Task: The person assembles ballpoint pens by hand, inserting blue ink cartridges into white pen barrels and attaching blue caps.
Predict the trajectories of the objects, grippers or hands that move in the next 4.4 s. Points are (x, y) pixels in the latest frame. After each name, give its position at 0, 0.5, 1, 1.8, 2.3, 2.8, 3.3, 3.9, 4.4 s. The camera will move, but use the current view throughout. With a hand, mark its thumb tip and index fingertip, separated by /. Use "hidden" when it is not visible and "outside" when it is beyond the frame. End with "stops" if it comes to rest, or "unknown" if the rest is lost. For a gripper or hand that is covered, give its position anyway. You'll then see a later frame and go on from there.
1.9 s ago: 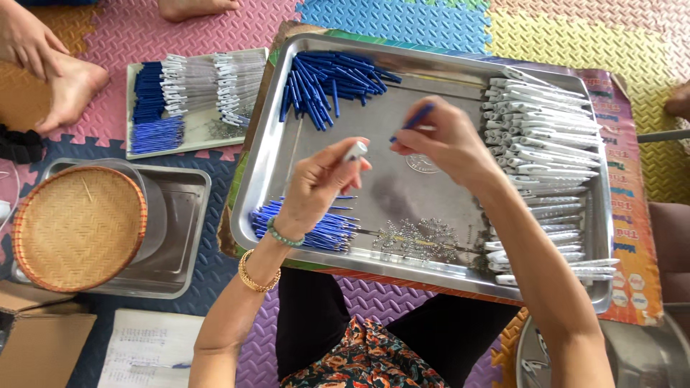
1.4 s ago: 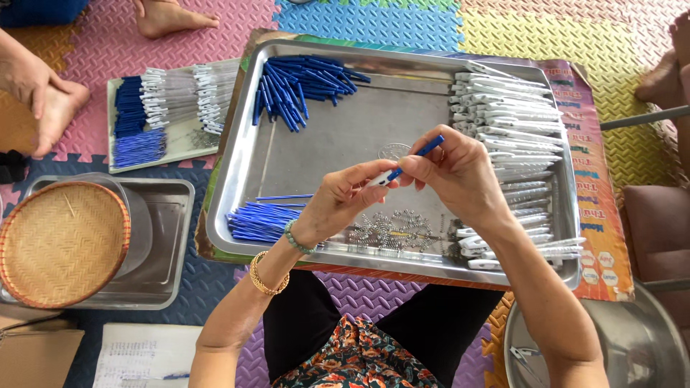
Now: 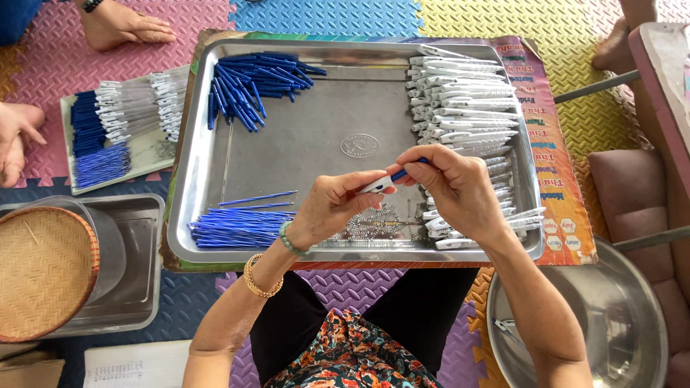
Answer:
white pen barrel: (370, 190) (377, 186) (411, 189) (534, 335) hidden hidden hidden hidden hidden
blue pen cap: (408, 170) (405, 171) (423, 164) (550, 321) hidden hidden hidden hidden hidden
blue ink cartridge: (259, 198) (259, 198) (259, 198) (259, 198) (264, 201) (260, 194) (310, 183) (330, 190) (326, 185)
left hand: (382, 197)/(392, 170) (386, 195)/(394, 171) (423, 201)/(429, 166) (242, 194)/(238, 170) (257, 200)/(251, 202) (257, 196)/(253, 197) (318, 193)/(319, 186) (342, 201)/(346, 195) (343, 193)/(344, 190)
right hand: (405, 163)/(398, 164) (410, 171)/(409, 158) (388, 239)/(402, 198) (520, 337)/(512, 344) (515, 220)/(519, 208) (370, 201)/(373, 196) (359, 200)/(357, 191) (351, 196)/(349, 194) (350, 197)/(350, 182)

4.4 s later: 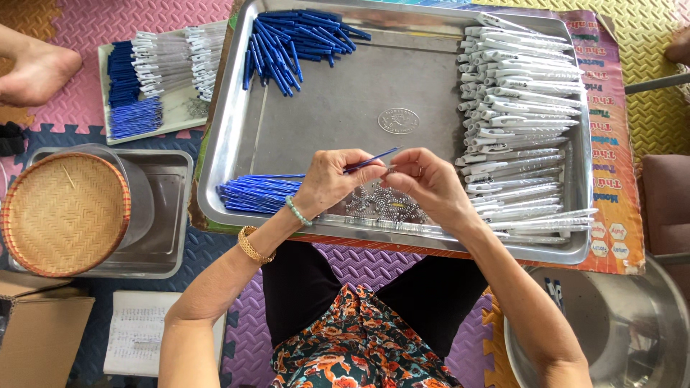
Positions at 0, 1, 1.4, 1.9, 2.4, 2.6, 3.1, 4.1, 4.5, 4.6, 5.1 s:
blue ink cartridge: (367, 162) (375, 163) (385, 175) (389, 183) (388, 153) (387, 141) (381, 128) (365, 104) (328, 94) (319, 129) (242, 164)
small metal spring: (389, 169) (424, 161) (419, 178) (402, 187) (416, 175) (417, 177) (412, 163) hidden hidden hidden hidden
white pen barrel: hidden hidden hidden hidden hidden hidden (520, 135) (415, 173) (368, 143) (316, 121) (246, 142)
left hand: (381, 172)/(382, 169) (377, 167)/(384, 160) (382, 175)/(389, 171) (384, 182)/(382, 178) (410, 178)/(420, 165) (404, 161)/(410, 151) (397, 147)/(403, 138) (393, 138)/(399, 123) (356, 130)/(354, 99) (304, 104)/(304, 71) (234, 117)/(236, 85)
right hand: (389, 177)/(389, 161) (435, 167)/(434, 161) (428, 178)/(425, 176) (407, 192)/(403, 185) (409, 184)/(413, 173) (487, 160)/(488, 142) (510, 140)/(517, 126) (410, 176)/(411, 158) (365, 147)/(372, 126) (358, 123)/(361, 107) (299, 77)/(302, 61)

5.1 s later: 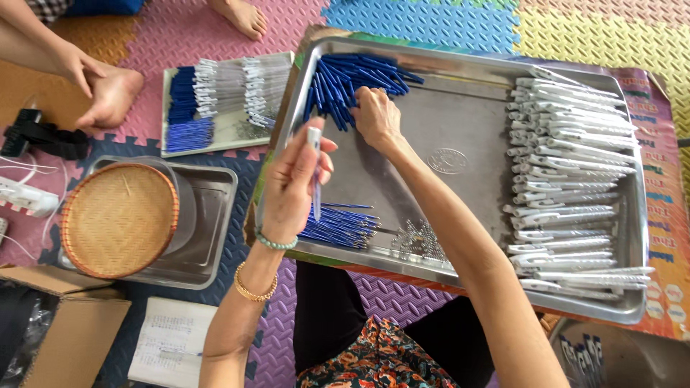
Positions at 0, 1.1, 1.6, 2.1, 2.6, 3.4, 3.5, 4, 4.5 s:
white pen barrel: (316, 172) (409, 201) (416, 204) (423, 211) (418, 218) (434, 227) (437, 224) (443, 217) (461, 205)
blue pen cap: hidden (465, 161) (469, 177) (472, 186) (470, 181) (474, 194) (478, 192) hidden hidden
left hand: (309, 149)/(314, 121) (412, 195)/(430, 175) (418, 199)/(438, 179) (425, 203)/(447, 190) (433, 199)/(451, 187) (452, 206)/(471, 196) (452, 204)/(472, 194) (459, 197)/(478, 187) (460, 203)/(479, 194)
right hand: (353, 110)/(357, 97) (439, 180)/(440, 169) (469, 173)/(460, 163) (468, 187)/(458, 175) (461, 184)/(475, 162) (476, 188)/(473, 186) (479, 186)/(473, 186) (490, 177)/(492, 172) (498, 190)/(495, 184)

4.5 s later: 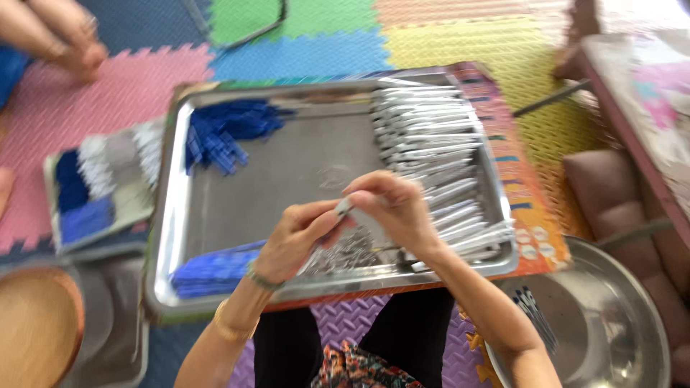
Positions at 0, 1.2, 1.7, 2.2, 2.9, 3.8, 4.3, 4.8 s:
white pen barrel: (335, 217) (323, 223) (316, 238) (296, 257) (329, 257) (340, 250) (337, 249) (333, 252)
blue pen cap: hidden (340, 202) hidden hidden (361, 239) (359, 230) (352, 233) (359, 228)
left hand: (332, 216)/(348, 203) (320, 231)/(330, 208) (314, 243)/(328, 226) (290, 254)/(305, 231) (319, 260)/(335, 234) (330, 259)/(347, 231) stops
right hand: (353, 196)/(351, 191) (347, 191)/(355, 195) (341, 223)/(334, 215) (330, 241)/(323, 227) (367, 225)/(357, 222) (368, 211)/(363, 217) (357, 224)/(355, 230) (348, 233)/(336, 232)

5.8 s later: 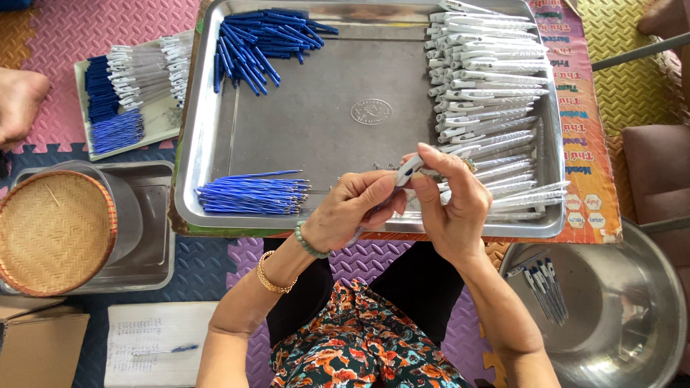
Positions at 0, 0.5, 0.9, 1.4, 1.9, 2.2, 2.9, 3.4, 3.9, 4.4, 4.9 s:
white pen barrel: (395, 185) (406, 200) (411, 200) (413, 201) (412, 200) (407, 198) (407, 200) (398, 204) (395, 204) (393, 198) (402, 195)
blue pen cap: (431, 166) (440, 172) (442, 178) (439, 179) (437, 179) (436, 180) (442, 178) (437, 181) (436, 180) (427, 178) (425, 181)
left hand: (389, 180)/(412, 182) (401, 191)/(416, 215) (402, 199)/(414, 219) (401, 202)/(424, 207) (400, 202)/(424, 204) (395, 199)/(417, 204) (395, 200)/(415, 211) (386, 207)/(410, 191) (382, 207)/(406, 188) (378, 203)/(402, 182) (388, 199)/(412, 179)
right hand: (417, 171)/(422, 149) (447, 166)/(435, 162) (444, 170)/(434, 170) (434, 174)/(434, 176) (431, 172)/(431, 178) (440, 170)/(430, 174) (461, 161)/(449, 167) (465, 159)/(470, 155) (435, 167)/(448, 164) (408, 169)/(422, 161) (426, 175)/(426, 173)

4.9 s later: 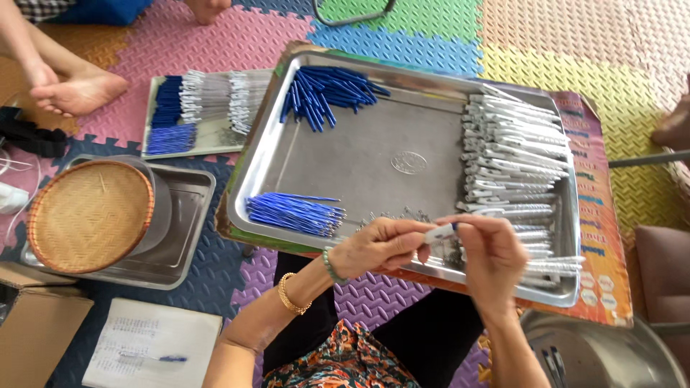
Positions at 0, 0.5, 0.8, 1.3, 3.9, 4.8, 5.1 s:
blue ink cartridge: (307, 197) (307, 197) (307, 197) (307, 197) (307, 197) (306, 190) (313, 180)
left hand: (419, 237)/(442, 224) (418, 238)/(444, 232) (419, 239)/(443, 231) (422, 244)/(444, 228) (306, 194)/(303, 192) (305, 193)/(298, 190) (308, 185)/(311, 181)

